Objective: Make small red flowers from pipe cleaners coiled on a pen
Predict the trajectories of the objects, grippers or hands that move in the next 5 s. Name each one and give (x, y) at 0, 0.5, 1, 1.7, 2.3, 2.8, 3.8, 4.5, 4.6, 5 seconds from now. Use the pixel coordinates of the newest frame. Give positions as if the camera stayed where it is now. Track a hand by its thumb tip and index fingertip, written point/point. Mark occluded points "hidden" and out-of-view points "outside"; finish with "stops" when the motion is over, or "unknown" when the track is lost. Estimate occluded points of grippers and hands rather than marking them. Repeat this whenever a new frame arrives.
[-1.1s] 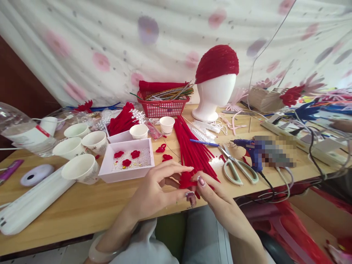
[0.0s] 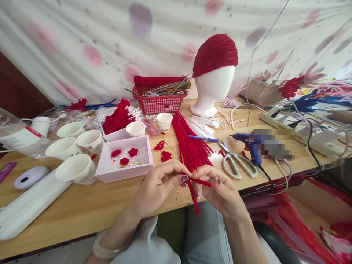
coiled red pipe cleaner flower: (190, 181) (189, 179) (190, 177) (193, 187) (196, 192) (191, 187) (190, 194) (188, 186) (188, 187) (189, 184)
left hand: (188, 174)/(191, 179) (189, 173)/(190, 172) (192, 176)/(192, 173) (197, 183)/(199, 178) (207, 188)/(207, 186) (196, 181)/(195, 182) (202, 199)/(186, 194) (192, 178)/(182, 186) (192, 178)/(183, 186) (189, 174)/(182, 184)
right hand: (212, 177)/(194, 180) (190, 180)/(193, 185) (196, 181)/(195, 186) (193, 187)/(196, 192) (190, 186)/(192, 188) (191, 187)/(192, 189) (196, 185)/(193, 199) (189, 174)/(196, 197) (191, 172)/(200, 199) (199, 171)/(209, 200)

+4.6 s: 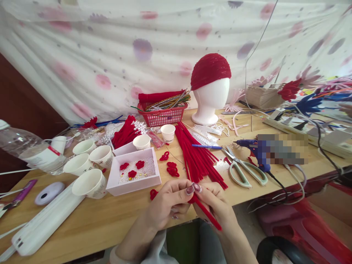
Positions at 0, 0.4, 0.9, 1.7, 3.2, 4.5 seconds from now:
coiled red pipe cleaner flower: (194, 197) (195, 194) (187, 185) (195, 198) (203, 196) (193, 172)
left hand: (196, 188)/(189, 197) (193, 184)/(187, 194) (188, 175)/(178, 188) (201, 189)/(194, 204) (199, 188)/(196, 201) (187, 178)/(194, 166)
right hand: (195, 182)/(208, 210) (203, 181)/(217, 211) (195, 195)/(200, 174) (196, 193)/(201, 214) (206, 201)/(214, 212) (197, 180)/(195, 177)

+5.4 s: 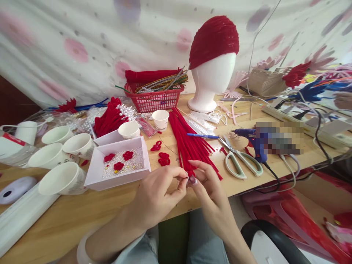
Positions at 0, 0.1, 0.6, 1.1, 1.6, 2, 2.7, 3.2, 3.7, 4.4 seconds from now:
coiled red pipe cleaner flower: (190, 173) (190, 175) (193, 171) (194, 171) (199, 168) (194, 168) (196, 168) (198, 171) (195, 171) (194, 172)
left hand: (181, 177)/(185, 177) (181, 179)/(185, 180) (190, 185)/(195, 177) (186, 176)/(183, 184) (198, 164)/(200, 172) (188, 163)/(190, 165) (191, 174)/(199, 176) (191, 174)/(198, 178) (189, 172)/(192, 176) (189, 174)/(193, 178)
right hand: (192, 178)/(188, 167) (192, 178)/(184, 168) (194, 182)/(191, 161) (196, 182)/(190, 163) (202, 175)/(198, 160) (200, 174)/(191, 161) (200, 176)/(192, 163) (198, 176)/(192, 165) (196, 175)/(189, 165) (198, 181)/(187, 164)

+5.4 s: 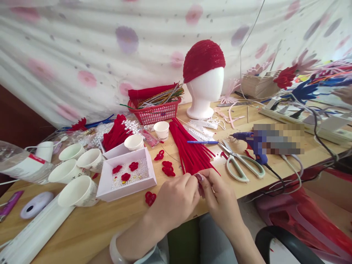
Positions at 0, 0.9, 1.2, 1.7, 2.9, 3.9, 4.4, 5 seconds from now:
coiled red pipe cleaner flower: (200, 186) (201, 187) (205, 187) (197, 182) (196, 184) (192, 189) (192, 195) (195, 203)
left hand: (193, 184)/(194, 192) (198, 190)/(188, 206) (202, 186)/(195, 202) (193, 179)/(190, 198) (191, 184)/(189, 201) (191, 177)/(183, 197) (190, 184)/(182, 201) (199, 185)/(189, 204)
right hand: (199, 175)/(195, 182) (205, 178)/(200, 190) (209, 175)/(202, 188) (203, 192)/(195, 176) (202, 190)/(196, 182) (195, 193)/(196, 193) (198, 195)/(197, 202) (201, 195)/(204, 212)

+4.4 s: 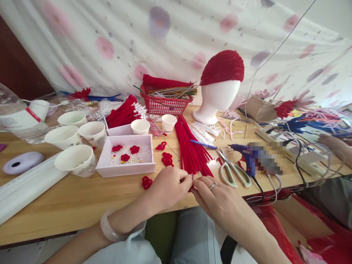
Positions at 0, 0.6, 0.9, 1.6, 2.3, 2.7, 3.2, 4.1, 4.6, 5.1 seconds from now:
coiled red pipe cleaner flower: (192, 187) (195, 193) (200, 190) (201, 180) (204, 175) (202, 177) (202, 178) (205, 182) (205, 184) (207, 192)
left hand: (191, 177)/(181, 190) (202, 179)/(189, 194) (200, 176)/(190, 194) (207, 185)/(195, 194) (204, 178)/(202, 185) (194, 175)/(201, 181) (196, 178)/(195, 184) (197, 183)/(203, 185) (199, 186)/(203, 185) (200, 189)/(197, 194)
right hand: (199, 187)/(194, 194) (202, 188)/(201, 203) (202, 181)/(209, 200) (207, 175)/(213, 195) (210, 172)/(207, 188) (204, 178)/(199, 182) (206, 181)/(201, 191) (211, 173)/(207, 195) (210, 172)/(206, 197) (208, 178)/(206, 199)

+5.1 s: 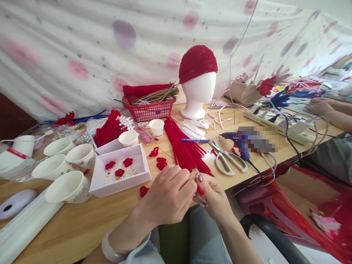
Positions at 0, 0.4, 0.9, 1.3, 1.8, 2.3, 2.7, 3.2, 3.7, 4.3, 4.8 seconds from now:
coiled red pipe cleaner flower: (200, 188) (199, 186) (194, 193) (196, 185) (200, 185) (202, 185) (200, 183) (196, 178) (199, 188) (197, 178) (203, 187)
left hand: (191, 187)/(191, 193) (191, 185)/(190, 199) (190, 188)/(184, 199) (196, 186)/(193, 196) (195, 185)/(195, 190) (196, 186)/(196, 188) (198, 184)/(193, 198) (190, 173)/(190, 190) (201, 183)/(192, 198) (189, 170)/(191, 182) (197, 188)/(204, 181)
right hand: (197, 175)/(202, 195) (200, 174)/(199, 193) (192, 189)/(203, 202) (198, 179)/(205, 201) (200, 174)/(207, 196) (199, 174)/(207, 194) (204, 177)/(204, 199) (203, 178)/(196, 191) (199, 176)/(201, 197) (204, 177)/(200, 191) (208, 174)/(204, 199)

